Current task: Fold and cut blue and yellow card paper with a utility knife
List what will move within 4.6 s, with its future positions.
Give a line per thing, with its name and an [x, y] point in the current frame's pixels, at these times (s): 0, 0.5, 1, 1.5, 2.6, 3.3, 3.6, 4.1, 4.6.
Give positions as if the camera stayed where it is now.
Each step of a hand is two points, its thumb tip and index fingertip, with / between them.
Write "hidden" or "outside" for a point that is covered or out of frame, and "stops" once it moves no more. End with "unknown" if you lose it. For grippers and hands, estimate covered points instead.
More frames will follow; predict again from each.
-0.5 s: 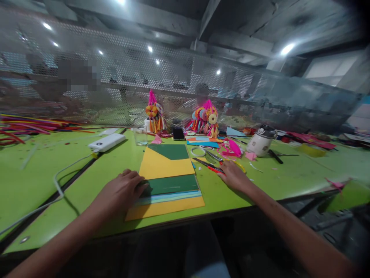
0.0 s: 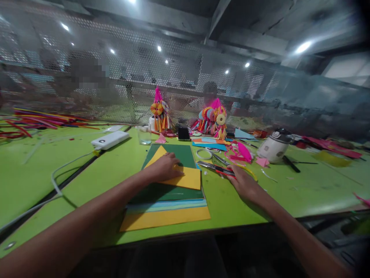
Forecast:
yellow card sheet: [176, 175] [175, 181] [175, 182] [173, 182] [168, 175] [169, 178] stops
red and black utility knife: [220, 170] [222, 174] [221, 185] [218, 189] [216, 177] [213, 184] [212, 185] [210, 186] [205, 187]
left hand: [182, 174]/[180, 165] [179, 180]/[180, 169] [179, 180]/[177, 171] [177, 173]/[174, 173] [174, 167]/[174, 164] [172, 172]/[178, 169] stops
right hand: [229, 176]/[226, 172] [231, 180]/[226, 173] [228, 190]/[222, 183] [226, 195]/[219, 187] [223, 181]/[216, 175] [215, 189]/[205, 179] [216, 189]/[205, 181] [213, 191]/[203, 182] [208, 193]/[199, 183]

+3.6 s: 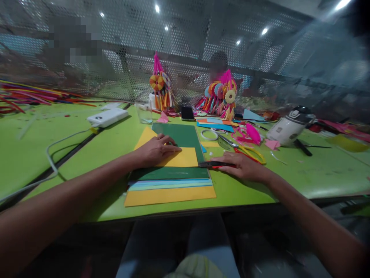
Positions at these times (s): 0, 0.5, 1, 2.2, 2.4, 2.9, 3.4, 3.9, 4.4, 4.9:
yellow card sheet: [171, 158] [171, 157] [171, 157] [170, 158] [171, 157] [174, 154] [180, 156] stops
red and black utility knife: [217, 164] [215, 166] [209, 167] [198, 166] [196, 166] [205, 163] [214, 165] [208, 167] [205, 168] [201, 169]
right hand: [221, 169]/[210, 161] [218, 171]/[207, 162] [213, 172]/[203, 163] [201, 171]/[194, 164] [198, 171]/[192, 164] [208, 168]/[199, 160] [217, 170]/[209, 163] [211, 171]/[203, 164] [210, 174]/[202, 165] [205, 172]/[198, 165]

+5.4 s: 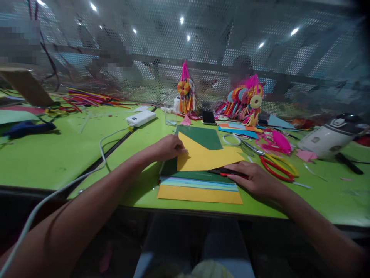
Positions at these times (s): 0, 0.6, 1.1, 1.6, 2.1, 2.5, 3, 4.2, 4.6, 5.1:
red and black utility knife: [225, 172] [227, 172] [227, 171] [227, 171] [227, 172] [229, 173] [225, 174] [211, 172] [208, 173] [209, 175]
left hand: [185, 151]/[183, 151] [188, 158]/[186, 149] [188, 154]/[190, 151] [188, 151]/[191, 154] [191, 154]/[198, 158] stops
right hand: [231, 176]/[223, 169] [231, 176]/[222, 168] [231, 176]/[223, 168] [231, 176]/[223, 168] [231, 176]/[223, 168] [234, 178]/[224, 169] [229, 179]/[220, 169] [214, 176]/[205, 169] [212, 177]/[204, 169] [212, 180]/[204, 171]

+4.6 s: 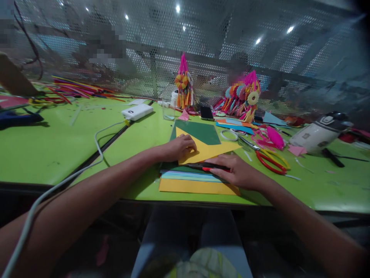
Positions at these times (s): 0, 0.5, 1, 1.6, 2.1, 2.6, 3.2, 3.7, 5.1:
red and black utility knife: [209, 166] [210, 168] [244, 141] [239, 142] stops
yellow card strip: hidden hidden [222, 153] [219, 151] [221, 140] [223, 119] [230, 125] [229, 124] [237, 125]
left hand: [192, 149]/[196, 152] [192, 148]/[195, 152] [195, 155]/[196, 148] [194, 156]/[196, 153] [191, 148]/[193, 141] [189, 150]/[193, 142] [190, 148]/[194, 146] [190, 149]/[193, 149] [178, 137]/[180, 137]
right hand: [212, 171]/[203, 163] [212, 173]/[203, 166] [244, 148]/[242, 138] [217, 147]/[216, 140] [233, 132]/[230, 133] [244, 123]/[238, 124] [249, 130]/[245, 131] [237, 128]/[239, 124] [209, 172]/[206, 159]

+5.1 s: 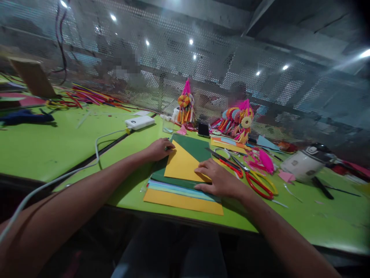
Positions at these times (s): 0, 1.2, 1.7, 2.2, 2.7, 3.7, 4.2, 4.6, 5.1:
yellow card sheet: [183, 164] [192, 155] [195, 153] [198, 151] [197, 154] [191, 161] [189, 161] [189, 164] [189, 161]
left hand: [173, 150]/[175, 150] [179, 142]/[175, 137] [182, 152]/[179, 137] [179, 149]/[178, 134] [180, 159]/[180, 151] [170, 165]/[176, 161] [168, 168]/[173, 164] [168, 172]/[170, 167] [171, 155]/[164, 157]
right hand: [197, 187]/[196, 175] [201, 165]/[213, 171] [205, 159]/[209, 169] [212, 153]/[208, 159] [213, 158]/[215, 165] [218, 176]/[209, 174] [210, 175]/[206, 175] [212, 175]/[214, 176] [208, 163]/[217, 168]

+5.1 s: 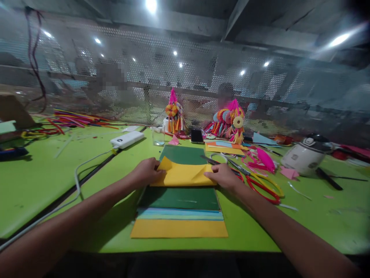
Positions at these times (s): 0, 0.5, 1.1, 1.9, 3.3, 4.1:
yellow card sheet: [184, 175] [184, 176] [182, 176] [191, 177] [196, 179] [196, 179]
left hand: [164, 171]/[157, 175] [180, 160]/[173, 166] [181, 164]/[174, 167] [178, 164]/[180, 159] [190, 160]/[185, 161] [185, 155]/[176, 163]
right hand: [205, 174]/[215, 178] [204, 174]/[215, 177] [209, 172]/[216, 178] [203, 166]/[208, 172] [203, 163]/[203, 168] [201, 162]/[201, 168]

